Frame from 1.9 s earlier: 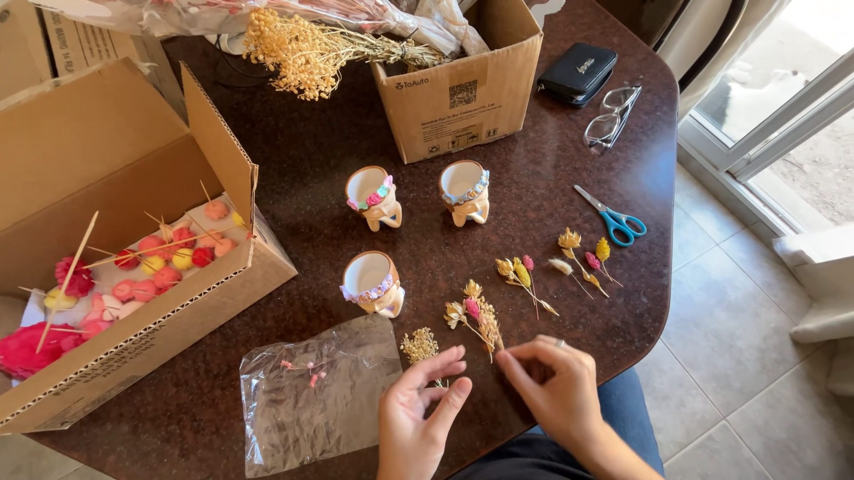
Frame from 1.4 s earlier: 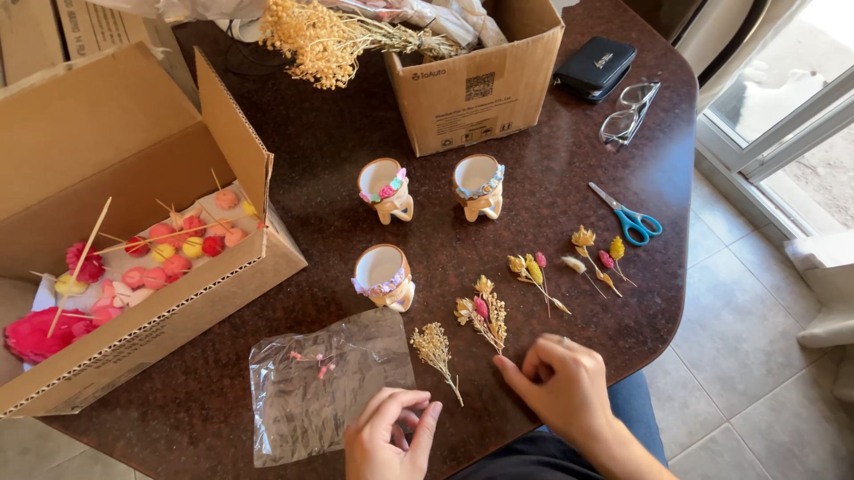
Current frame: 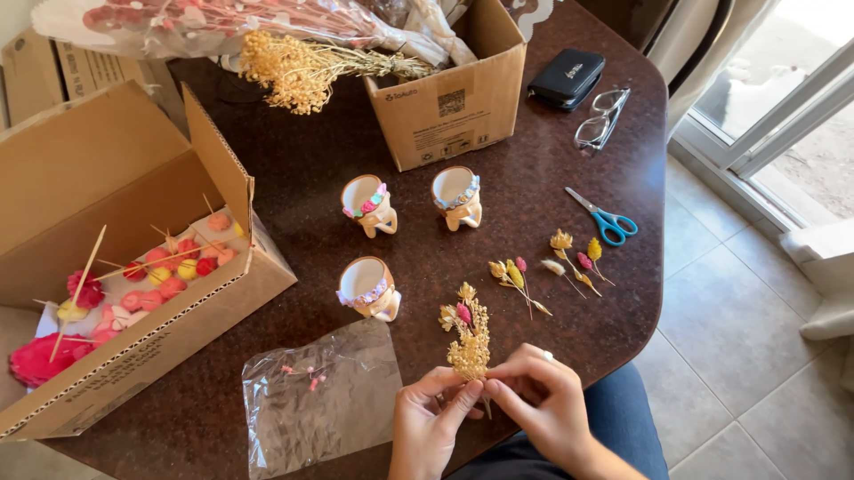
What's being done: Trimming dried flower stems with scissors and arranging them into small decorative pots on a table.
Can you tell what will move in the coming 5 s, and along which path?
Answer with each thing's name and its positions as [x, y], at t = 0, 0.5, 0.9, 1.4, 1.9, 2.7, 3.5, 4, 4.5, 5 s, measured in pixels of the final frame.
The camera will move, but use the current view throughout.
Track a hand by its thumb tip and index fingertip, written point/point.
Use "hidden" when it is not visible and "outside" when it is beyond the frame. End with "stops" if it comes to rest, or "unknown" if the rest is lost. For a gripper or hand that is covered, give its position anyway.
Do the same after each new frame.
cream dried flower sprig: [470, 360] [474, 356] [479, 348] [477, 343] [422, 340] [439, 342] [468, 354] [474, 352] [477, 352] [482, 359]
left hand: [481, 384]/[484, 379] [483, 384]/[483, 381] [484, 371]/[485, 371] [480, 364]/[481, 366] [432, 359]/[436, 360] [450, 368]/[448, 368] [483, 385]/[468, 380] [483, 381]/[473, 377] [484, 382]/[459, 373] [487, 388]/[484, 381]
right hand: [486, 383]/[485, 379] [488, 381]/[487, 379] [491, 373]/[497, 374] [490, 368]/[496, 376] [530, 344]/[533, 351] [549, 309]/[552, 305] [485, 387]/[482, 386] [490, 382]/[487, 377] [487, 385]/[485, 376] [488, 381]/[493, 383]

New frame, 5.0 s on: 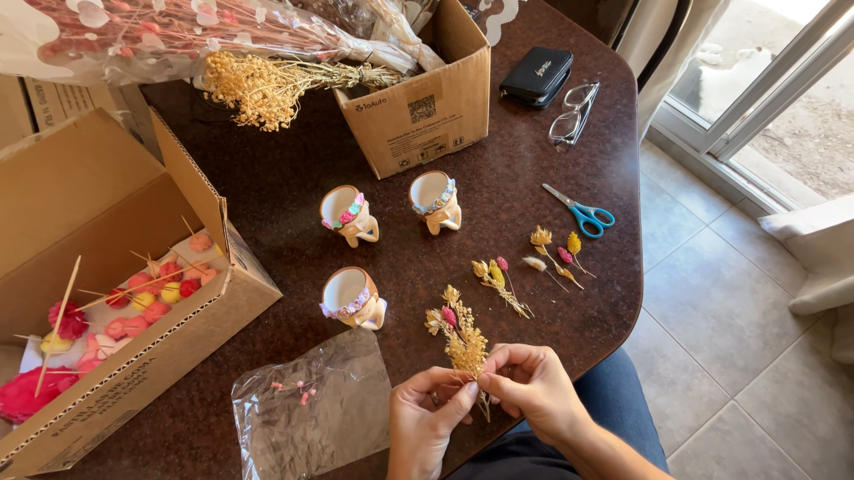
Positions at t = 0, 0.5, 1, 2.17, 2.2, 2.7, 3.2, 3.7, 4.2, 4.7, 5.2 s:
cream dried flower sprig: [468, 357] [472, 357] [482, 358] [467, 349] [462, 349] [476, 353] [494, 358] [488, 352] [446, 337] [457, 345] [470, 347]
small cream flower sprig: hidden hidden hidden hidden hidden hidden hidden hidden [526, 340] [508, 285] [509, 288]
left hand: [477, 386]/[473, 379] [474, 385]/[471, 382] [480, 388]/[472, 387] [463, 379]/[457, 378] [462, 377]/[456, 378] [477, 386]/[471, 376] [482, 390]/[476, 387] [485, 380]/[489, 374] [449, 365]/[450, 362] [461, 367]/[455, 364] [474, 372]/[464, 369]
right hand: [477, 378]/[483, 380] [477, 378]/[482, 378] [470, 377]/[475, 367] [468, 367]/[492, 330] [470, 367]/[506, 320] [467, 380]/[475, 383] [501, 384]/[497, 377] [499, 369]/[502, 376] [512, 358]/[513, 371] [530, 308]/[526, 300] [472, 373]/[477, 373]

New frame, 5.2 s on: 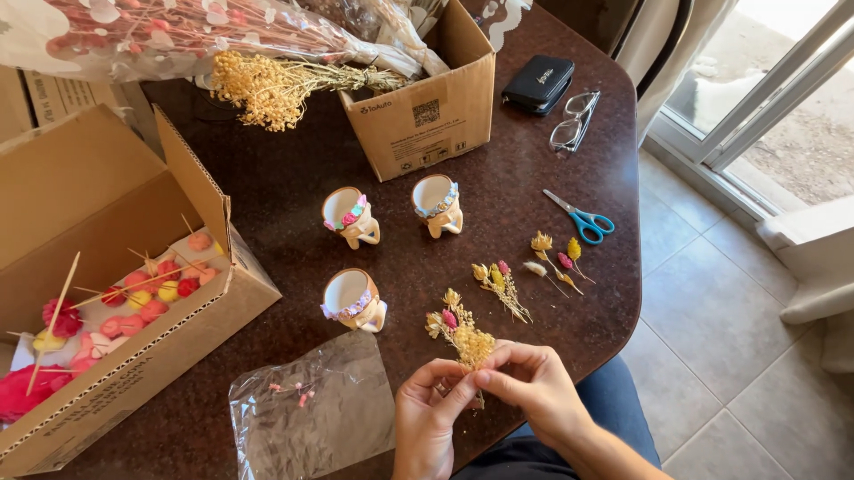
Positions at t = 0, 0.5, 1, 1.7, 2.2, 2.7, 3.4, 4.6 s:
cream dried flower sprig: [474, 352] [487, 346] [485, 343] [462, 328] [417, 347] [442, 367] [456, 366] [476, 376]
blue-handled scissors: [582, 219] [582, 219] [582, 219] [595, 218] [552, 390] [500, 425] [511, 410] [499, 404]
left hand: [477, 377]/[467, 374] [461, 376]/[454, 370] [486, 387]/[480, 389] [463, 372]/[462, 352] [452, 398]/[434, 393] [453, 420]/[442, 409] [456, 413]/[449, 402] [450, 389]/[454, 391]
right hand: [476, 377]/[481, 378] [489, 365]/[490, 366] [486, 365]/[490, 368] [614, 236]/[612, 220] [547, 419]/[558, 418] [507, 452]/[538, 429] [530, 432]/[557, 409] [529, 395]/[526, 392]

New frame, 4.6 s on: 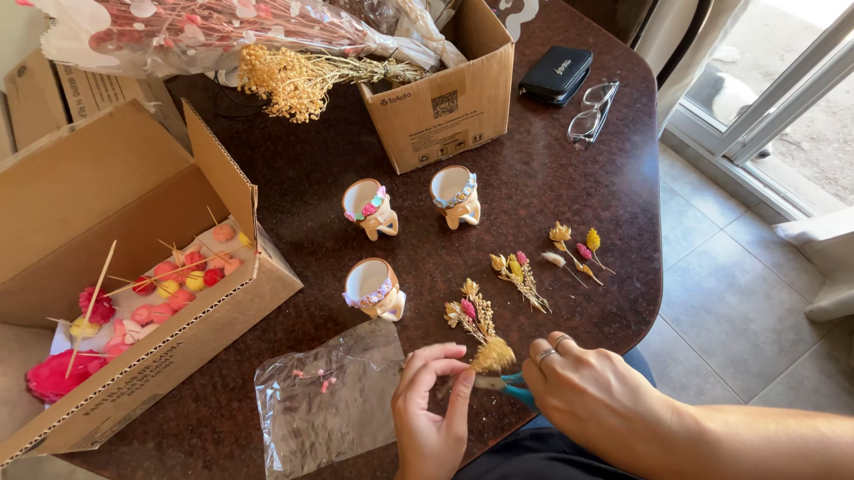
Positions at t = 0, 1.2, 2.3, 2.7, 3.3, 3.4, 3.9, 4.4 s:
cream dried flower sprig: [491, 356] [474, 324] [489, 329] [480, 320] [450, 331] [444, 336] [437, 336] [443, 341]
blue-handled scissors: [514, 385] [538, 350] [538, 350] [538, 350] [538, 350] [538, 350] [545, 377] [516, 356]
small cream flower sprig: hidden hidden hidden hidden [478, 311] [459, 317] stops
left hand: [465, 368]/[469, 371] [450, 355]/[458, 339] unknown
right hand: [543, 377]/[540, 375] [461, 353]/[464, 356] [480, 361]/[487, 328] [475, 343]/[483, 346] [472, 348]/[479, 350] [478, 358]/[480, 344] [575, 392]/[565, 367] [537, 371]/[552, 356]

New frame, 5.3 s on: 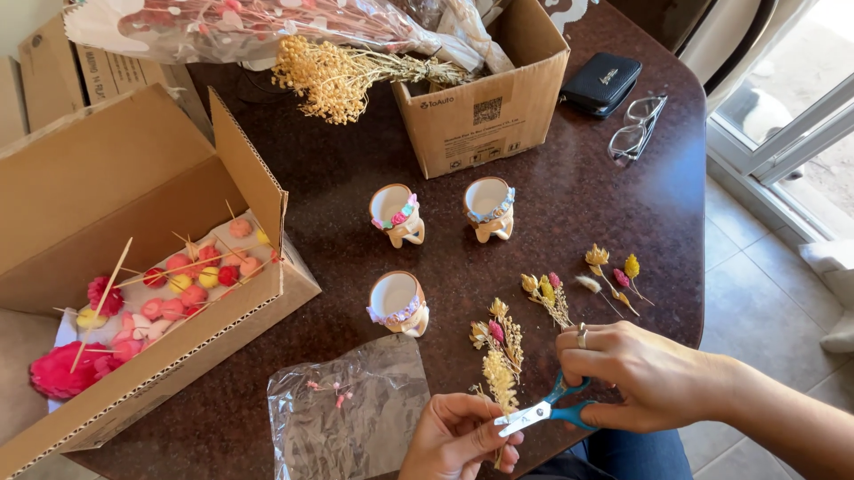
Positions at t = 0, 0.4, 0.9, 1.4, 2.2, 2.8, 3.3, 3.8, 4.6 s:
cream dried flower sprig: [500, 383] [470, 395] [439, 423] [392, 473] [489, 393] [540, 367] [492, 345] [496, 352] [498, 354]
blue-handled scissors: [547, 409] [520, 422] [522, 416] [520, 407] stops
tiny cream flower cutting: hidden hidden [337, 389] [337, 389] [500, 362] [588, 352] [604, 295] [575, 304] [602, 281]
left hand: [506, 429]/[507, 415] [482, 441]/[485, 425] [451, 446]/[450, 448] [417, 479]/outside [505, 403]/[504, 400] [548, 378]/[542, 366] [514, 372]/[511, 379] [514, 379]/[513, 382] [516, 382]/[515, 380]
right hand: [567, 412]/[581, 393] [535, 437]/[553, 408] [545, 435]/[553, 415] [326, 416]/[339, 382] [503, 379]/[501, 373] [620, 345]/[611, 343] [622, 308]/[619, 305] [597, 306]/[621, 295] [604, 294]/[624, 311]

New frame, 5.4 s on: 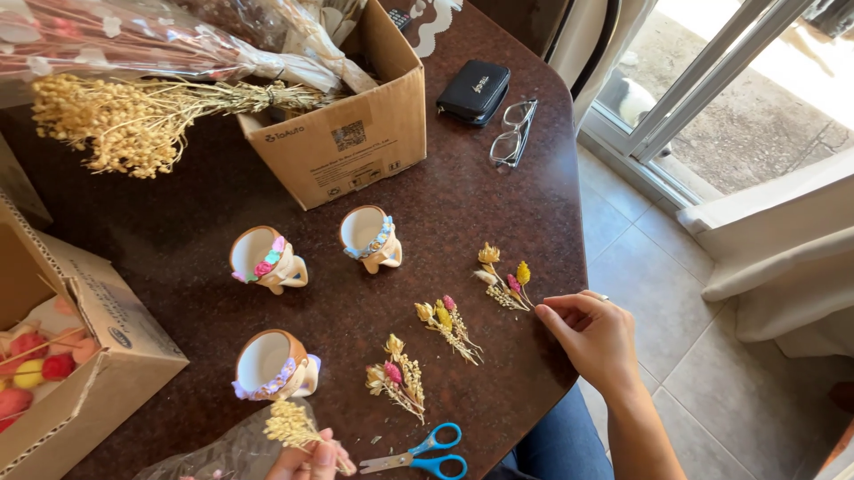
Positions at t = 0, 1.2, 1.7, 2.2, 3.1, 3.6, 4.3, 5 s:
cream dried flower sprig: [295, 428] [334, 421] [335, 420] [335, 416] [396, 425] outside [374, 445] [373, 442]
yellow dried flower stem: [523, 275] [523, 275] [520, 250] [495, 268] stops
pink dried flower stem: [515, 284] [507, 278] [508, 276] [513, 275] [500, 295] stops
left hand: [328, 445]/[333, 452] [361, 448]/[360, 453] [361, 446]/[361, 448] [361, 446]/[362, 444] [393, 474]/outside outside [376, 476]/[376, 465] [379, 464]/[379, 465]
right hand: [541, 309]/[542, 308] [538, 293]/[540, 300] [524, 275]/[528, 284] [527, 279]/[530, 273] [392, 460]/[395, 462] outside [380, 470]/[384, 476] [383, 467]/[383, 464]

